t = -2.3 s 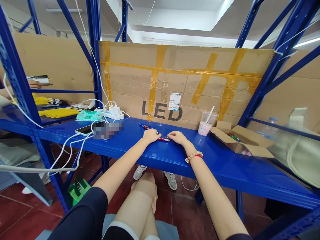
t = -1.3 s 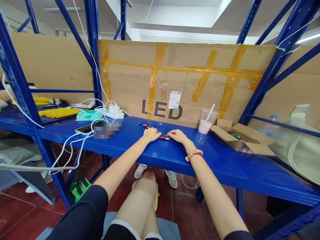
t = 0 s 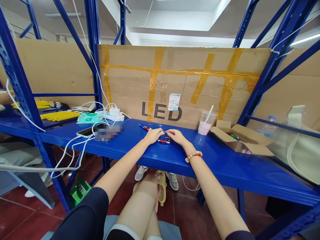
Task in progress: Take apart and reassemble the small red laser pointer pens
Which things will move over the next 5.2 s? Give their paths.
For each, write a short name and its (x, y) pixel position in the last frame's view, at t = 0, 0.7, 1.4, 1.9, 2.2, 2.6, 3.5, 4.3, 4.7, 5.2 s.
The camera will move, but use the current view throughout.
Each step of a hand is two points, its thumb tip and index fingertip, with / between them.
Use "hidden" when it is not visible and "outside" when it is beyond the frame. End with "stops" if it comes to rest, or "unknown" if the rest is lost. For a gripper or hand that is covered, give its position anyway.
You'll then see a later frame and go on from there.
silver laser pointer barrel: (164, 132) (163, 134) (166, 129) (164, 129) (169, 123) (174, 121) (174, 129) (168, 129) stops
left hand: (164, 132)/(163, 134) (164, 131)/(166, 131) (165, 127)/(168, 127) (164, 128)/(164, 130) (169, 124)/(169, 127) (175, 118)/(171, 126) (177, 129)/(173, 133) (171, 128)/(170, 130) (171, 129)/(169, 131) (172, 124)/(172, 130)
right hand: (167, 134)/(166, 133) (163, 136)/(164, 136) (164, 132)/(164, 130) (167, 131)/(166, 128) (173, 125)/(170, 126) (177, 120)/(172, 122) (178, 128)/(176, 129) (172, 128)/(174, 127) (172, 127)/(171, 126) (172, 128)/(170, 129)

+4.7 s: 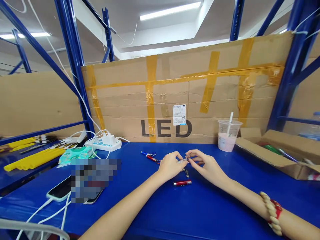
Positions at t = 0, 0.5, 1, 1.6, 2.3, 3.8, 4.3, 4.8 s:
silver laser pointer barrel: (182, 159) (184, 158) (182, 164) (189, 167) (190, 162) (186, 159) (187, 159) (184, 158)
silver carabiner clip with end cap: hidden hidden (190, 166) (196, 171) (196, 159) (191, 155) stops
left hand: (188, 161)/(184, 162) (189, 154)/(191, 163) (190, 163)/(194, 164) (194, 167)/(197, 167) (193, 162)/(194, 161) (189, 159)/(194, 160) (190, 158)/(194, 161) (188, 156)/(189, 161)
right hand: (189, 159)/(187, 155) (191, 162)/(187, 161) (192, 161)/(187, 158) (193, 163)/(190, 165) (197, 155)/(195, 151) (194, 157)/(189, 151) (194, 158)/(189, 154) (196, 155)/(192, 153)

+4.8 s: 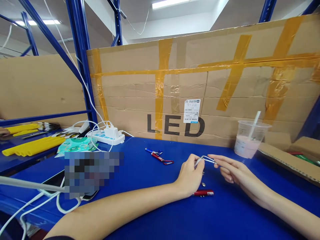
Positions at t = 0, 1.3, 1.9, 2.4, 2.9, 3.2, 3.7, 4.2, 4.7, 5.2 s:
silver laser pointer barrel: (198, 161) (200, 169) (203, 170) (210, 169) (202, 163) (206, 167) (208, 168) (210, 167) (211, 165) (200, 162)
silver carabiner clip with end cap: (209, 159) (215, 172) (220, 172) (218, 159) (215, 168) (221, 171) stops
left hand: (203, 159)/(204, 165) (209, 163)/(205, 177) (211, 164)/(207, 178) (216, 168)/(215, 172) (209, 159)/(207, 167) (214, 164)/(213, 168) (213, 167)/(216, 169) (216, 166)/(219, 173) (216, 164)/(217, 174) (207, 161)/(207, 166)
right hand: (215, 159)/(206, 156) (211, 175)/(207, 180) (212, 171)/(209, 178) (218, 162)/(209, 157) (215, 170)/(207, 165) (216, 157)/(207, 162) (216, 160)/(218, 173) (216, 161)/(224, 177) (217, 160)/(221, 175) (215, 159)/(211, 165)

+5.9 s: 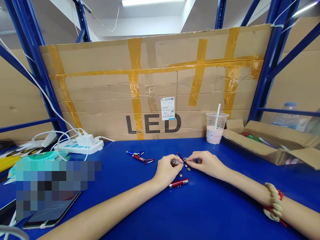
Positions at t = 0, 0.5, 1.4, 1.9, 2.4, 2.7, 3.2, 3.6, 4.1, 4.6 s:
red laser pointer with carabiner: (139, 159) (139, 159) (139, 159) (139, 159) (139, 159) (139, 159) (139, 159) (153, 158) (181, 162) (184, 163)
left hand: (183, 164)/(184, 163) (175, 157)/(178, 157) (177, 163)/(179, 161) (180, 166)/(182, 166) (182, 162)/(184, 162) (157, 157)/(165, 153) (148, 159)/(148, 156) (158, 155)/(155, 160) (182, 162)/(185, 167) (185, 161)/(185, 164)
right hand: (187, 162)/(185, 164) (187, 162)/(186, 164) (187, 162)/(186, 165) (187, 160)/(184, 161) (188, 157)/(182, 156) (188, 161)/(181, 160) (188, 161)/(181, 160) (189, 155)/(184, 155) (185, 156)/(187, 168) (186, 156)/(188, 168)

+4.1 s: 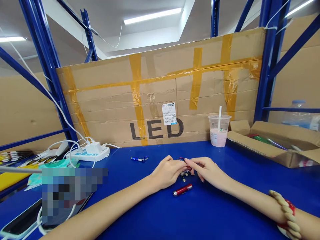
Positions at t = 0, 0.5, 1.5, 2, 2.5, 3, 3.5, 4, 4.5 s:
red laser pointer with carabiner: (184, 167) (187, 168) (177, 164) (176, 162) (178, 161) (179, 164) stops
left hand: (184, 167)/(188, 172) (187, 165)/(188, 169) (173, 156)/(173, 168) (177, 159)/(168, 169) (175, 158)/(175, 167) (177, 162)/(176, 169) stops
right hand: (186, 161)/(190, 173) (187, 160)/(191, 173) (173, 163)/(172, 163) (175, 163)/(175, 166) (178, 165)/(171, 158) (179, 168)/(170, 162) stops

